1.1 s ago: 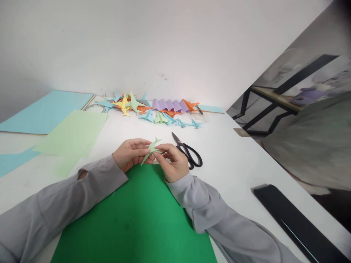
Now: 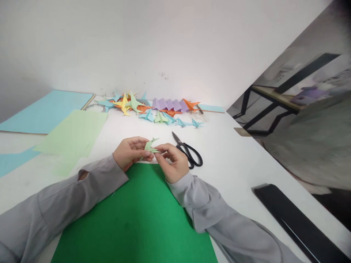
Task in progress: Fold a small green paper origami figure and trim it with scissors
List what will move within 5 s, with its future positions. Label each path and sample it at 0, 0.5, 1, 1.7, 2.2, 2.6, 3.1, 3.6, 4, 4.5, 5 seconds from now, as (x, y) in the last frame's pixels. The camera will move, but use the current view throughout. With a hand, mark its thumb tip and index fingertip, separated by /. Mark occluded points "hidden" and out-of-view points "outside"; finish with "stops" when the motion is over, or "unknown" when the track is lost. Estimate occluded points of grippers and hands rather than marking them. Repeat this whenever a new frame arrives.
small light green origami figure: (150, 148) (150, 148) (150, 147) (148, 147) (140, 144) (137, 141) (135, 135) (135, 135) (137, 139) (139, 143) (140, 144)
black scissors: (188, 150) (188, 150) (188, 150) (188, 150) (181, 148) (173, 147) (168, 160) (170, 166) (169, 171) (169, 179) (168, 182)
left hand: (152, 155)/(150, 144) (152, 155)/(150, 144) (151, 152)/(150, 143) (146, 146)/(146, 142) (140, 141)/(142, 140) (136, 139)/(137, 136) (133, 132)/(135, 130) (134, 132)/(135, 130) (137, 136)/(138, 134) (140, 140)/(141, 138) (140, 140)/(142, 138)
right hand: (157, 154)/(155, 151) (156, 154)/(155, 151) (157, 153)/(154, 151) (170, 148)/(167, 142) (183, 154)/(186, 149) (171, 154)/(176, 146) (185, 150)/(160, 151) (189, 151)/(153, 155) (171, 160)/(151, 159) (161, 166)/(148, 166) (156, 169)/(148, 169)

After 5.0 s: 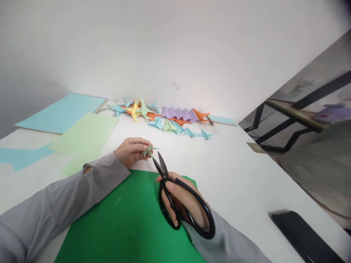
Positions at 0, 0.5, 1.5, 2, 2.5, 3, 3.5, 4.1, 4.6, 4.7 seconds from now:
right hand: (165, 179)/(156, 178) (164, 178)/(156, 180) (162, 179)/(155, 183) (162, 180)/(157, 187) (161, 180)/(158, 188) (162, 180)/(164, 195) (162, 180)/(165, 194) (161, 179)/(169, 197) (162, 180)/(171, 198) (162, 180)/(172, 199)

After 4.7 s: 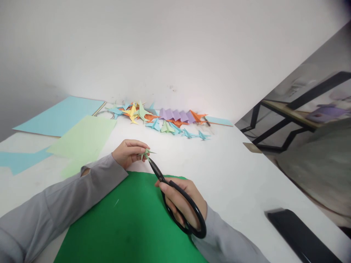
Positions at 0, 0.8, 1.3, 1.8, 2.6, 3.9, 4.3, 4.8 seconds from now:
small light green origami figure: (146, 153) (146, 154) (146, 154) (145, 154) (144, 146) (150, 153) stops
left hand: (147, 151)/(149, 148) (146, 151)/(148, 148) (146, 152)/(148, 149) (146, 151)/(148, 148) (144, 143)/(145, 141) (150, 151)/(151, 148) (151, 151)/(152, 149) (151, 153)/(151, 150)
right hand: (159, 181)/(169, 200) (159, 180)/(169, 199) (158, 180)/(170, 201) (158, 180)/(170, 201) (183, 178)/(157, 174) (171, 177)/(153, 183) stops

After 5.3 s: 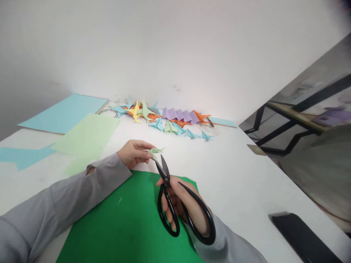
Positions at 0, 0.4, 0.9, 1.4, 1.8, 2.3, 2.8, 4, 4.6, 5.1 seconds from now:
right hand: (170, 176)/(157, 182) (169, 177)/(156, 183) (168, 176)/(156, 184) (168, 176)/(157, 186) (169, 177)/(158, 187) (174, 176)/(156, 184) (171, 178)/(157, 189) (169, 178)/(159, 191) (167, 181)/(174, 204) (165, 180)/(176, 203)

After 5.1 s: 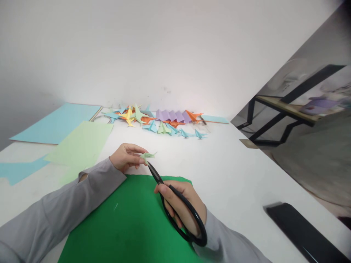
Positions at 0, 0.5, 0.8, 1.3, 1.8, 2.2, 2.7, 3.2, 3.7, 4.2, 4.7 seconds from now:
small light green origami figure: (147, 156) (146, 156) (146, 156) (146, 156) (146, 156) (147, 156) (147, 156) (142, 149) (144, 150) (155, 157) (151, 162)
black scissors: (173, 202) (167, 204) (167, 204) (170, 202) (171, 201) (171, 201) (172, 201) (174, 195) (183, 160) (192, 164) (192, 164)
left hand: (146, 163)/(147, 154) (145, 163)/(147, 152) (146, 162)/(146, 153) (146, 163)/(146, 153) (148, 163)/(146, 153) (148, 162)/(147, 153) (148, 163)/(147, 154) (143, 154)/(140, 145) (143, 158)/(144, 145) (152, 158)/(157, 155) (158, 173)/(161, 161)
right hand: (158, 182)/(170, 204) (149, 193)/(151, 194) (154, 187)/(147, 190) (160, 184)/(149, 191) (158, 183)/(157, 198) (158, 184)/(159, 201) (158, 185)/(163, 201) (158, 182)/(156, 190) (184, 164)/(184, 158) (166, 168)/(164, 159) (158, 163)/(154, 162)

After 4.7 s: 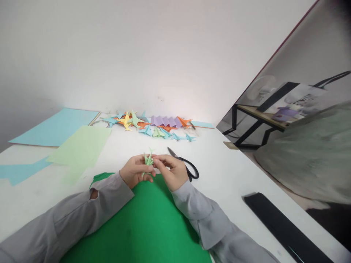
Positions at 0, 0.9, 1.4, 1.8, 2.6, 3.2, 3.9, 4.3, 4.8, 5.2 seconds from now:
left hand: (155, 169)/(157, 159) (158, 169)/(158, 162) (159, 167)/(158, 162) (158, 167)/(159, 164) (159, 172)/(159, 167) (159, 173)/(159, 166) (158, 171)/(158, 163) stops
right hand: (155, 161)/(151, 161) (157, 166)/(156, 165) (157, 166)/(157, 166) (157, 166)/(157, 168) (157, 170)/(158, 171) (156, 167)/(157, 173) (155, 168)/(155, 172) (155, 169)/(155, 172) (158, 171)/(155, 172) (155, 171)/(156, 175)

